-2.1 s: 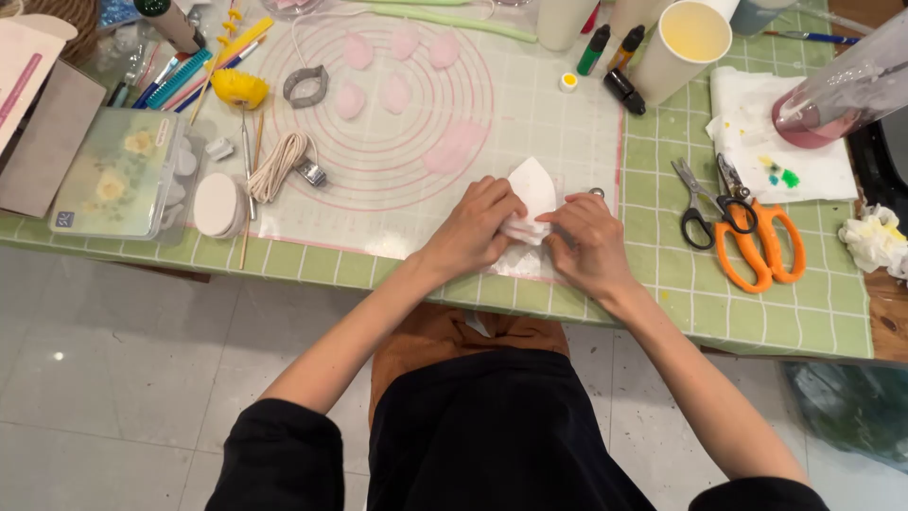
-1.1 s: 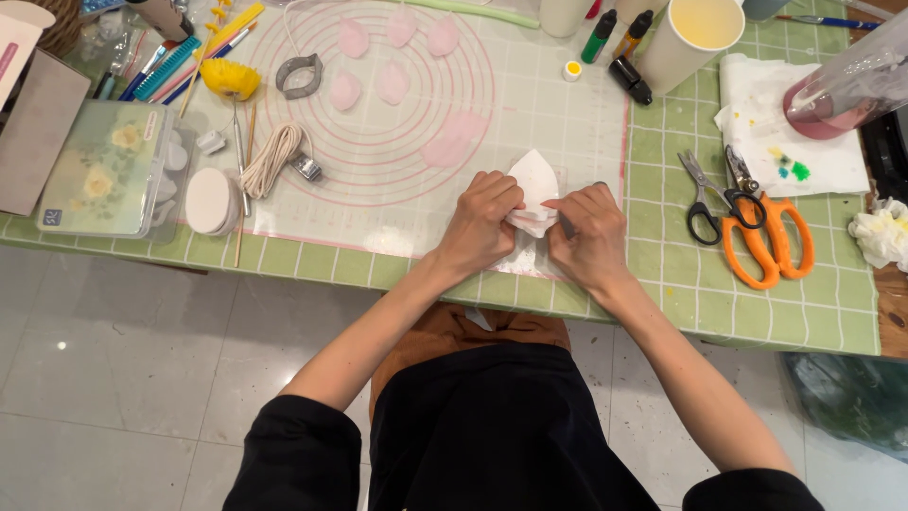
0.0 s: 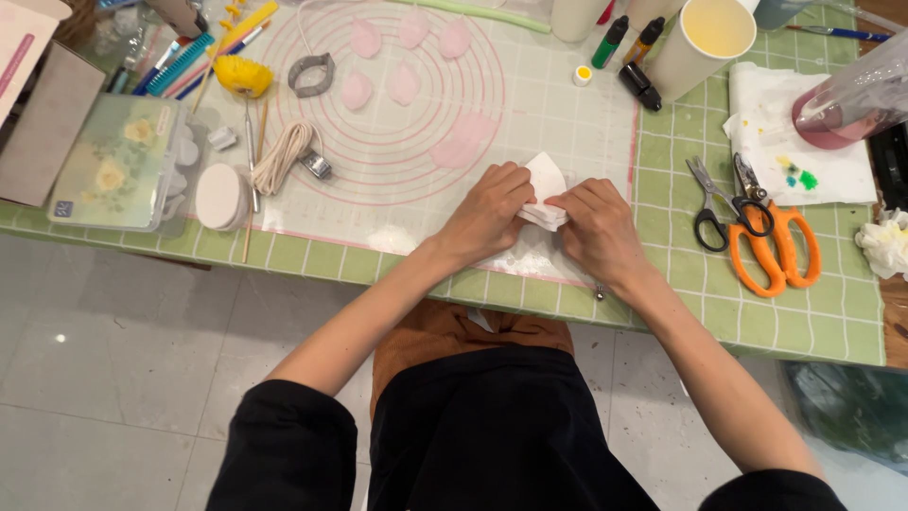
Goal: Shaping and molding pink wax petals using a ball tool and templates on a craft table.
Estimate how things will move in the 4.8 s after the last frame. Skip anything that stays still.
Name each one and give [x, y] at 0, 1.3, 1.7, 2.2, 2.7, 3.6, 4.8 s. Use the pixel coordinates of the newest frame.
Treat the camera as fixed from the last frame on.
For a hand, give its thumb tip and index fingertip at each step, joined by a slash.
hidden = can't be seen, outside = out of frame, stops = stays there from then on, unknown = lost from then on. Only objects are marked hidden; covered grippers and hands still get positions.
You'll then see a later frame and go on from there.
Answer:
white leaf-shaped mold, lower half: [542, 223] [543, 223] [541, 223] [541, 222] [538, 231] [541, 242] hidden
left hand: [519, 215]/[525, 207] [530, 223]/[529, 207] [530, 232]/[533, 209] [529, 225]/[528, 208] [507, 211]/[517, 210] [511, 228]/[524, 224] [529, 236]/[521, 231]
right hand: [572, 221]/[552, 203] [567, 219]/[551, 205] [564, 220]/[549, 203] [574, 222]/[549, 203] [565, 232]/[550, 205] [554, 241]/[546, 221] [577, 253]/[573, 247]

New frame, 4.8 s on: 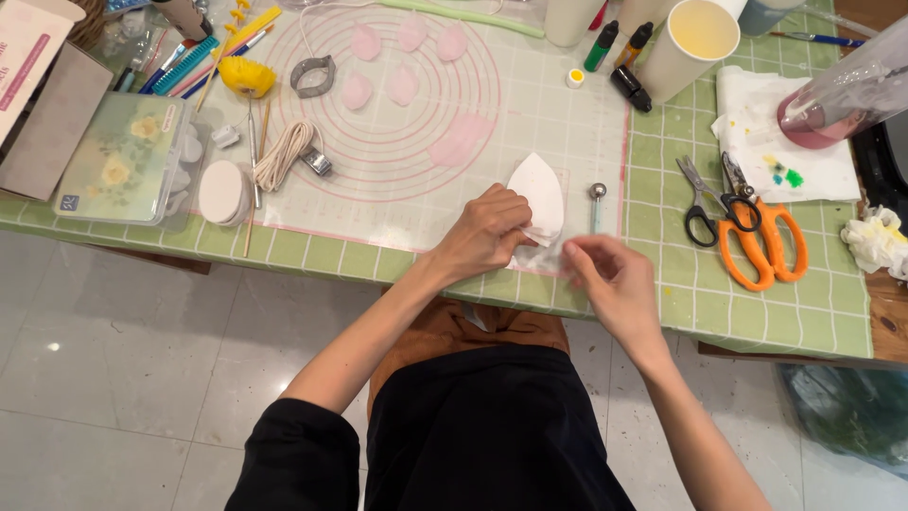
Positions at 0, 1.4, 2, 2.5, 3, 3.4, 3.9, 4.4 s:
white leaf-shaped mold, upper half: [536, 199] [546, 184] [570, 153] stops
white leaf-shaped mold, lower half: hidden hidden [542, 225] [543, 205] [531, 200] stops
teal ball tool with steel tips: [596, 231] [596, 231] [596, 231] [596, 231] [594, 240] [592, 246] [598, 241] [550, 231]
pink wax petal: hidden hidden [541, 224] [542, 227] [569, 198] [664, 244] [683, 243] [607, 211]
left hand: [522, 236]/[515, 230] [537, 230]/[545, 220] [595, 159]/[584, 156] [540, 245]/[536, 235] [557, 208]/[562, 201] [598, 239]/[581, 224] [591, 243]/[585, 214] [556, 247]/[556, 220]
right hand: [569, 252]/[566, 248] [546, 256]/[531, 257] [547, 256]/[533, 253] [547, 256]/[532, 252] [658, 197]/[583, 179] [729, 214]/[677, 177] [752, 217]/[698, 181] [667, 168]/[593, 150]

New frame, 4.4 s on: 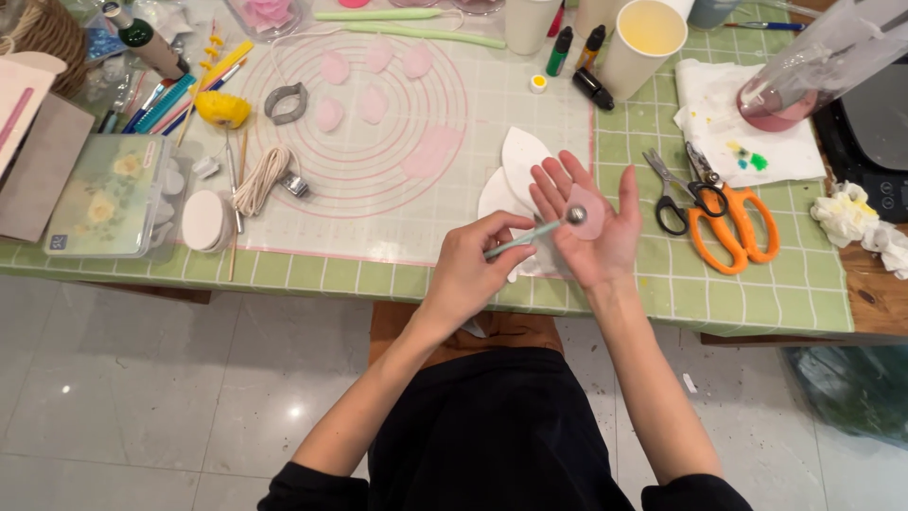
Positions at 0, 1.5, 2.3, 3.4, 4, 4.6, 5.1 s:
teal ball tool with steel tips: [528, 237] [518, 228] [524, 247] [508, 238] [495, 223] [494, 224] [520, 250]
pink wax petal: [585, 213] [552, 222] [551, 223] [554, 217] [545, 218] stops
left hand: [534, 252]/[532, 226] [518, 233]/[506, 237] [511, 261]/[517, 250] [507, 243]/[502, 238] [490, 226]/[490, 235] [493, 234]/[496, 232] [515, 252]/[514, 255]
right hand: [635, 168]/[564, 156] [602, 173]/[537, 185] [608, 170]/[517, 168] [604, 162]/[531, 164] [588, 160]/[516, 175] [592, 157]/[530, 161] [608, 161]/[521, 157]

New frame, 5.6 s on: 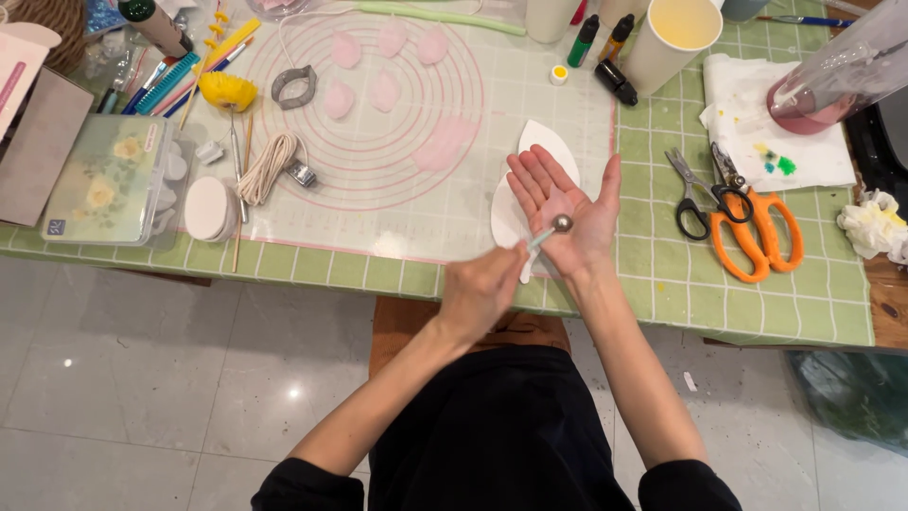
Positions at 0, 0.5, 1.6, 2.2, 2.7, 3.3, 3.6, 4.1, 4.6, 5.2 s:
teal ball tool with steel tips: [528, 248] [502, 217] [499, 229] [454, 226] [448, 228] [441, 231] stops
pink wax petal: [559, 213] [553, 211] [548, 217] [534, 219] [498, 215] [491, 234] [489, 239] [485, 236] [497, 220] [498, 218]
left hand: [520, 257]/[524, 246] [499, 221]/[499, 229] [497, 231]/[489, 245] [473, 216]/[465, 202] [492, 196]/[477, 200] [471, 224]/[479, 209] [475, 221]/[480, 215] [467, 217]/[472, 212] [469, 199]/[474, 172] [490, 198]/[484, 189]
right hand: [624, 154]/[531, 150] [616, 157]/[529, 156] [603, 162]/[530, 162] [578, 163]/[516, 153] [511, 198]/[484, 178] [497, 224]/[474, 227] [488, 228]/[469, 231] [489, 227]/[471, 232] [504, 206]/[482, 205] [512, 202]/[508, 192]

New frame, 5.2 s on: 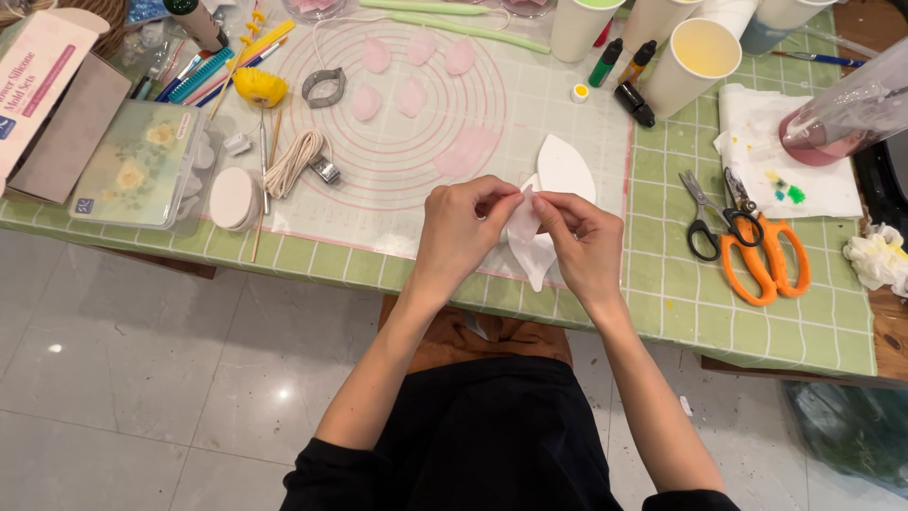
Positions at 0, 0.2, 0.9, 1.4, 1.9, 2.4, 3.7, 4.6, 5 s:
pink wax petal: [524, 219] [525, 214] [515, 208] [480, 150] [457, 84] stops
left hand: [520, 198]/[514, 188] [517, 194]/[515, 190] [512, 201]/[508, 185] [475, 156]/[474, 145] [432, 76]/[436, 69] [486, 136]/[494, 137] [478, 133]/[496, 124] [485, 134]/[494, 132] [480, 113]/[480, 107]
right hand: [539, 204]/[534, 195] [541, 202]/[536, 193] [528, 208]/[526, 194] [532, 199]/[535, 177] [578, 217]/[571, 207] stops

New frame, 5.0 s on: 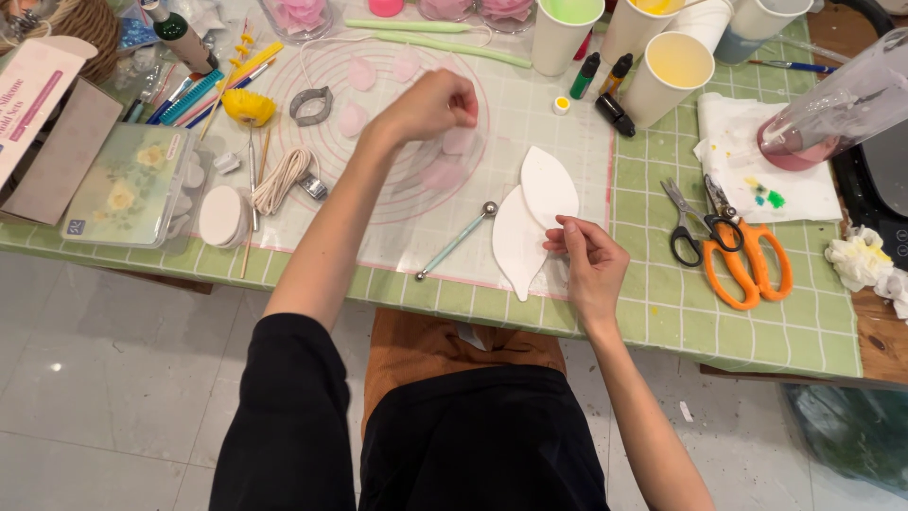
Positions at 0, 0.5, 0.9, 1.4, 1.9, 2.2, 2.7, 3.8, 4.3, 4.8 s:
white leaf-shaped mold, upper half: [549, 187] [549, 187] [544, 187] [554, 168] [552, 168] [549, 172] [525, 220] [523, 231] [519, 232] [517, 224]
pink wax petal: [458, 139] [505, 226] [515, 250] [524, 252] [524, 252] [519, 250] hidden hidden hidden hidden
left hand: [466, 128]/[466, 122] [510, 197]/[509, 195] [521, 227]/[515, 214] [523, 235]/[523, 221] [512, 238]/[522, 228] [513, 194]/[515, 185] [503, 216]/[506, 187] [496, 233]/[504, 209] [462, 221]/[466, 208] [515, 297]/[514, 287]
right hand: [568, 225]/[559, 218] [544, 245]/[560, 208] [560, 246]/[559, 226] [583, 188]/[583, 174] [579, 188]/[578, 175] [574, 192]/[577, 177] [532, 289]/[526, 268] [526, 298]/[522, 281] [538, 286]/[531, 261] [548, 280]/[532, 262]

